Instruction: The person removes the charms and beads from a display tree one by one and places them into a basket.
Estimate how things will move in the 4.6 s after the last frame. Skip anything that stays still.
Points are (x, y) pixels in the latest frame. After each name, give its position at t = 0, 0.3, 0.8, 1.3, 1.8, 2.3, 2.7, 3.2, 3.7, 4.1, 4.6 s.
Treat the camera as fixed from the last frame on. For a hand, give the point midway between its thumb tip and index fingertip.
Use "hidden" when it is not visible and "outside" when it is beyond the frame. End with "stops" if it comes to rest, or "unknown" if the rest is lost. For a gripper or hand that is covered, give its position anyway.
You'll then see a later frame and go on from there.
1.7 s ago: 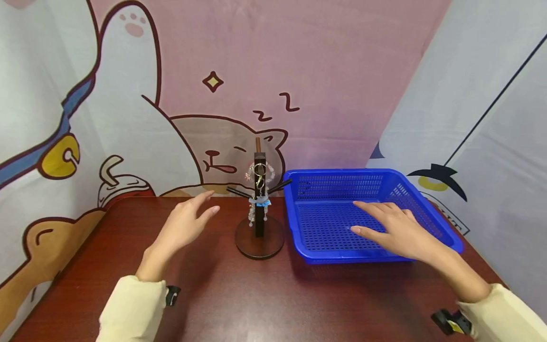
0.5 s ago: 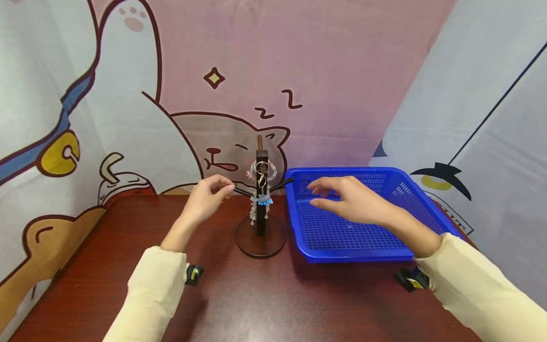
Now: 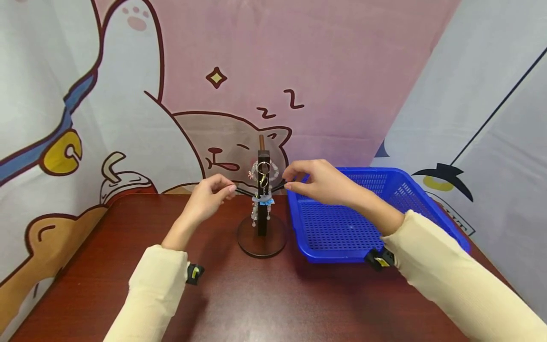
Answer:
keychain with blue charm: (264, 189) (264, 189) (264, 189) (265, 189) (266, 191) (267, 194) (268, 197) (277, 199) (299, 206) (316, 218) (325, 233)
right hand: (292, 185) (281, 177) (277, 171) (276, 172) (278, 176) (279, 180) (281, 182) (288, 184) (310, 191) (328, 202) (339, 221)

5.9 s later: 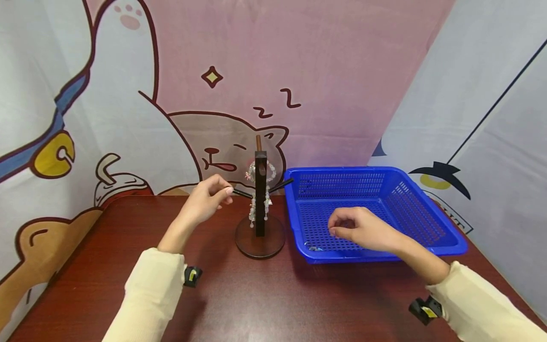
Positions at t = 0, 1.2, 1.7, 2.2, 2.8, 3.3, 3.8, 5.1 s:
right hand: (338, 233) (311, 218) (292, 215) (279, 206) (275, 203) (271, 204) (270, 203) (274, 198)

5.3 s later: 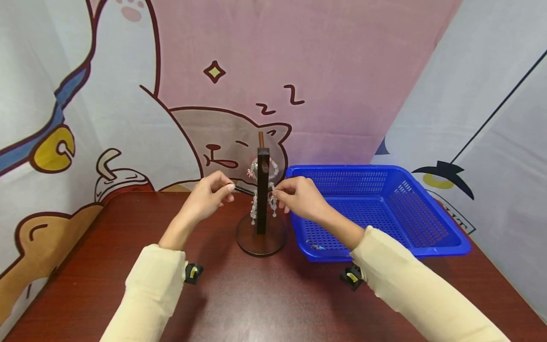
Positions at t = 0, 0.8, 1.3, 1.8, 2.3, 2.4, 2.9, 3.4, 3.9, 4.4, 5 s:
clear bead bracelet with dangling bead: (273, 199) (283, 192) (293, 188) (306, 187) (326, 193) (330, 195) (343, 216) (340, 232) (323, 246) stops
right hand: (279, 195) (290, 189) (301, 185) (316, 185) (336, 191) (341, 194) (354, 215) (354, 230) (351, 233) (345, 227) (328, 210)

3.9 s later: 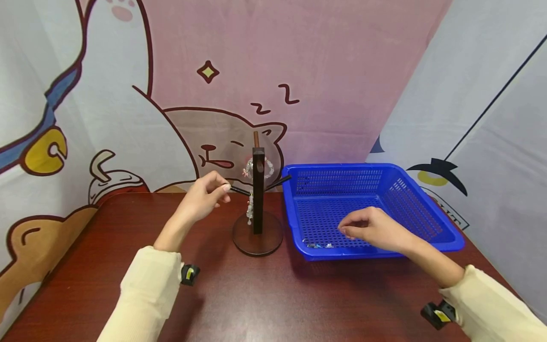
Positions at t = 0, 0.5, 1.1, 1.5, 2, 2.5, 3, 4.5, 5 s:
left hand: (234, 188) (234, 188) (234, 188) (234, 188) (234, 188) (234, 188) (234, 188) (258, 174) (249, 171)
right hand: (347, 232) (340, 226) (323, 209) (307, 198) (295, 184) (292, 181) (293, 182) (295, 189) (294, 197)

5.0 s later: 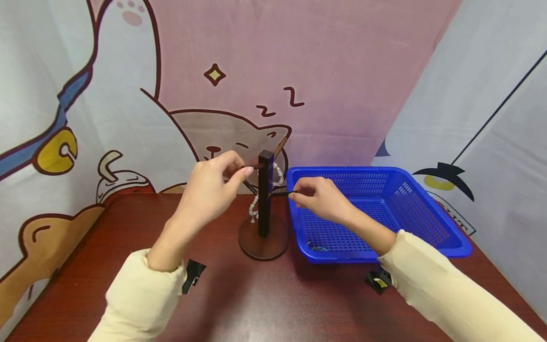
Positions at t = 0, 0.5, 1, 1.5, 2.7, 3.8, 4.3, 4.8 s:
left hand: (253, 172) (239, 161) (234, 156) stops
right hand: (298, 199) (286, 214) (275, 220) (278, 215) (276, 192) (282, 189) (288, 186) (298, 183)

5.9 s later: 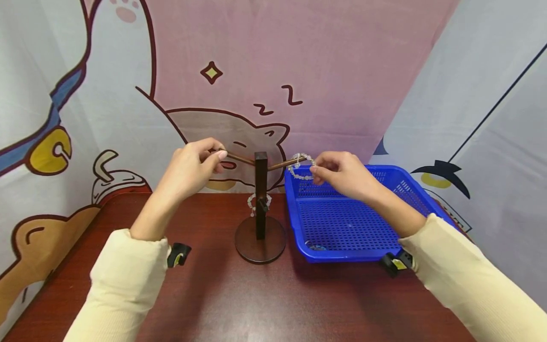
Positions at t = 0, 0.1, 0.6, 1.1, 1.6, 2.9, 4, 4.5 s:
pale pink bead bracelet: (301, 167) (303, 166) (313, 169) (323, 175) (342, 191) (347, 237) (329, 248) (329, 248)
right hand: (318, 172) (320, 171) (329, 169) (341, 173) (359, 190) (363, 235) (347, 216) (331, 203)

